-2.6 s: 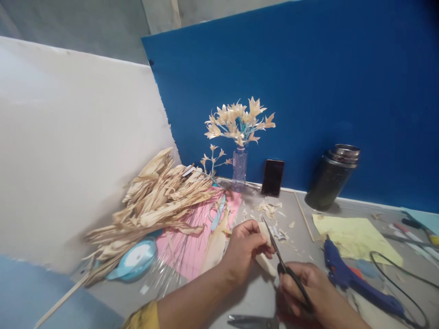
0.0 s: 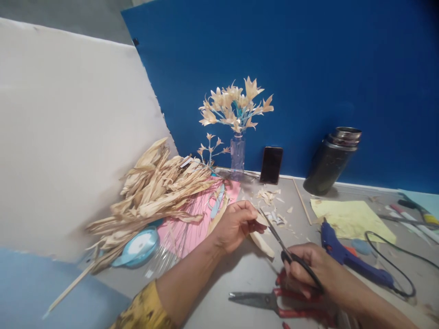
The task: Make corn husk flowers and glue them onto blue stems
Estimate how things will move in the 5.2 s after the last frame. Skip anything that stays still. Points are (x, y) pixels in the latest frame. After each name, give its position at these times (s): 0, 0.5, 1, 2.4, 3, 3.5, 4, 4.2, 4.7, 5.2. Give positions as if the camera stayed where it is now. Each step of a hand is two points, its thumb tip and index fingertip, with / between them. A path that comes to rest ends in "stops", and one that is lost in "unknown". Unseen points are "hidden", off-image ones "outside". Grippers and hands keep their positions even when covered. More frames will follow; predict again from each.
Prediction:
black-handled scissors: (285, 251) (284, 248) (285, 248) (287, 235) (278, 244) (280, 247) (280, 248) (279, 248) (286, 235) (317, 225)
small corn husk petal: (261, 218) (260, 216) (263, 218) (270, 227) (265, 223) (265, 224) (263, 225) (263, 225) (266, 225) (281, 238)
left hand: (261, 216)/(252, 216) (262, 211)/(254, 216) (264, 212)/(253, 217) (275, 229)/(268, 233) (270, 229)/(264, 231) (269, 234)/(264, 233) (267, 234)/(263, 232) (267, 235)/(261, 232) (268, 236)/(262, 231) (280, 243)/(274, 238)
right hand: (279, 268)/(300, 287) (275, 267)/(302, 280) (274, 262)/(300, 277) (275, 247)/(282, 260) (270, 261)/(288, 281) (271, 264)/(291, 285) (270, 262)/(290, 283) (268, 264)/(291, 287) (275, 250)/(283, 262) (289, 234)/(294, 234)

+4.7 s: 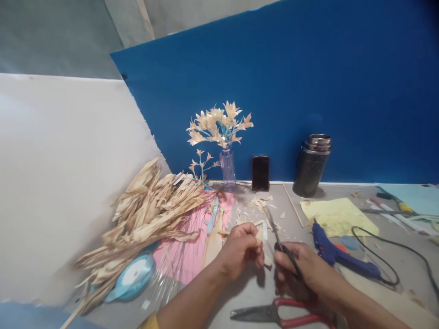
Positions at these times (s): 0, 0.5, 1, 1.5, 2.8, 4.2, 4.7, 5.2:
black-handled scissors: (279, 242) (304, 229) (276, 251) (273, 257) (274, 251) (294, 237) (295, 237) (291, 239)
small corn husk petal: (259, 234) (274, 245) (255, 231) (254, 231) (253, 226) (273, 247) (275, 251) (272, 249)
left hand: (262, 246)/(256, 241) (273, 250)/(267, 247) (255, 233)/(252, 232) (253, 233)/(250, 232) (251, 227)/(245, 227) (272, 247)/(268, 248) (276, 250)/(270, 250) (280, 250)/(272, 253)
right hand: (269, 259)/(279, 270) (280, 241)/(286, 239) (265, 261)/(278, 279) (266, 275)/(285, 292) (263, 264)/(281, 285) (273, 252)/(280, 249) (277, 255)/(282, 250) (272, 255)/(279, 250)

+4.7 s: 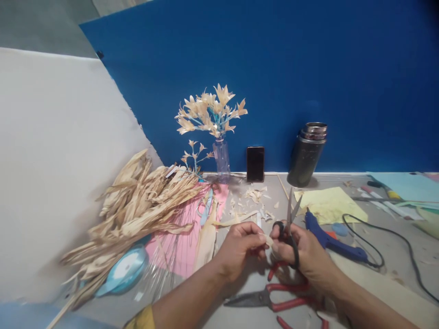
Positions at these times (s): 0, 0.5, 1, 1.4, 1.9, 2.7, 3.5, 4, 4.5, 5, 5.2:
black-handled scissors: (287, 227) (284, 229) (291, 221) (293, 226) (299, 220) (296, 215) (297, 213) (307, 203) (328, 187) (330, 189) (323, 193)
small corn husk petal: (268, 240) (265, 239) (271, 236) (274, 243) (277, 236) (281, 236) (282, 235) (269, 180) (263, 182) hidden hidden
left hand: (268, 239)/(263, 240) (272, 239)/(265, 243) (274, 237)/(266, 240) (269, 240)/(266, 249) (266, 233)/(273, 247) (281, 233)/(275, 245) (281, 231)/(273, 243) (274, 178)/(268, 187) (261, 179)/(261, 183) (312, 297)/(324, 303) (327, 314)/(327, 314)
right hand: (270, 244)/(274, 239) (264, 244)/(272, 239) (267, 239)/(273, 233) (274, 248)/(276, 240) (280, 235)/(282, 237) (284, 232)/(281, 232) (284, 231)/(281, 229) (294, 216)/(288, 222) (314, 199)/(309, 206) (310, 202)/(312, 208) (306, 204)/(306, 208)

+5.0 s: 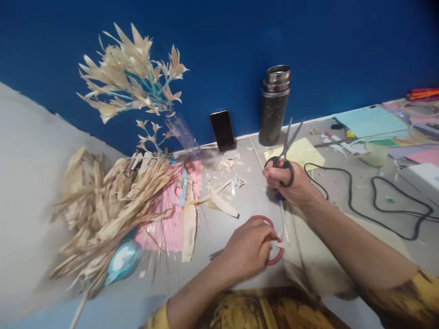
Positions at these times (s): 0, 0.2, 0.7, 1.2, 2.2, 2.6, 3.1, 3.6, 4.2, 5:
black-handled scissors: (283, 155) (278, 159) (278, 157) (284, 153) (279, 169) (286, 157) (283, 157) (276, 164) (278, 162) (270, 163)
small corn husk petal: hidden hidden hidden hidden hidden hidden hidden hidden (220, 155) (223, 141)
small corn husk petal: (280, 245) (283, 243) (253, 213) (249, 154) (257, 177) (245, 149) hidden hidden hidden hidden
left hand: (269, 242)/(278, 243) (282, 246)/(283, 245) (252, 210)/(254, 213) (250, 155)/(249, 154) (255, 172)/(252, 177) (247, 143)/(244, 144) (212, 162)/(216, 163) (223, 160)/(226, 157) (217, 155)/(220, 153) (224, 141)/(221, 138)
right hand: (266, 171)/(269, 175) (263, 175)/(265, 176) (263, 173)/(266, 175) (268, 164)/(269, 169) (257, 180)/(262, 179) (265, 167)/(269, 167) (263, 168)/(268, 170) (258, 176)/(264, 177) (260, 174)/(264, 175) (256, 175)/(261, 176)

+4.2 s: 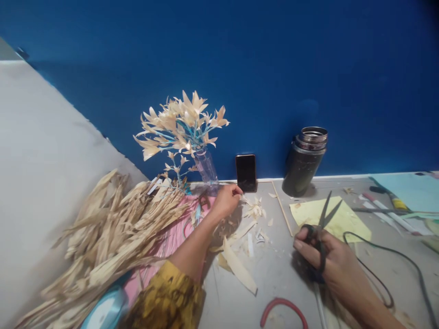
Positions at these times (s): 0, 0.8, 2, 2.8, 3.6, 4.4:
black-handled scissors: (319, 229) (312, 231) (314, 232) (280, 287) (234, 299) outside
small corn husk petal: (243, 197) (253, 190) (262, 197) hidden hidden hidden
left hand: (240, 197)/(243, 196) (254, 190)/(252, 186) (266, 190)/(268, 191) (296, 293)/(310, 318) (239, 303)/(238, 321) (219, 292)/(219, 296)
right hand: (294, 240)/(298, 240) (291, 243)/(296, 243) (295, 237)/(300, 248) (281, 291)/(279, 299) (294, 241)/(282, 227) (260, 312)/(257, 301)

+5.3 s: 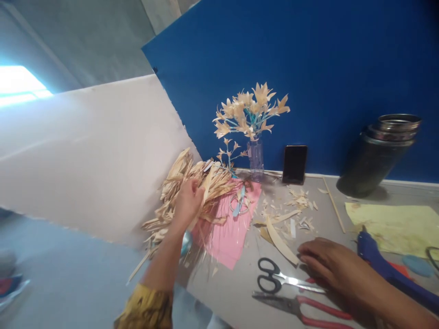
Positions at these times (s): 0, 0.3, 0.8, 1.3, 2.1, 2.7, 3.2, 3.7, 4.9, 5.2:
long wide corn husk: (204, 190) (214, 204) stops
curved corn husk strip: (280, 243) (280, 243) (280, 243) (280, 243) (282, 222) (283, 204) (283, 204) (283, 204) hidden hidden
corn husk flower sprigs: (246, 202) (246, 202) (241, 198) (241, 192) (249, 188) (292, 208) (294, 219) (291, 220) (274, 217) (274, 197)
left hand: (202, 189)/(202, 187) (240, 222)/(237, 228) (238, 220)/(240, 223) (239, 215)/(239, 221) (249, 212)/(244, 222) (291, 224)/(291, 241) (297, 233)/(298, 250) (290, 229)/(296, 245) (279, 228)/(287, 230) (290, 220)/(291, 224)

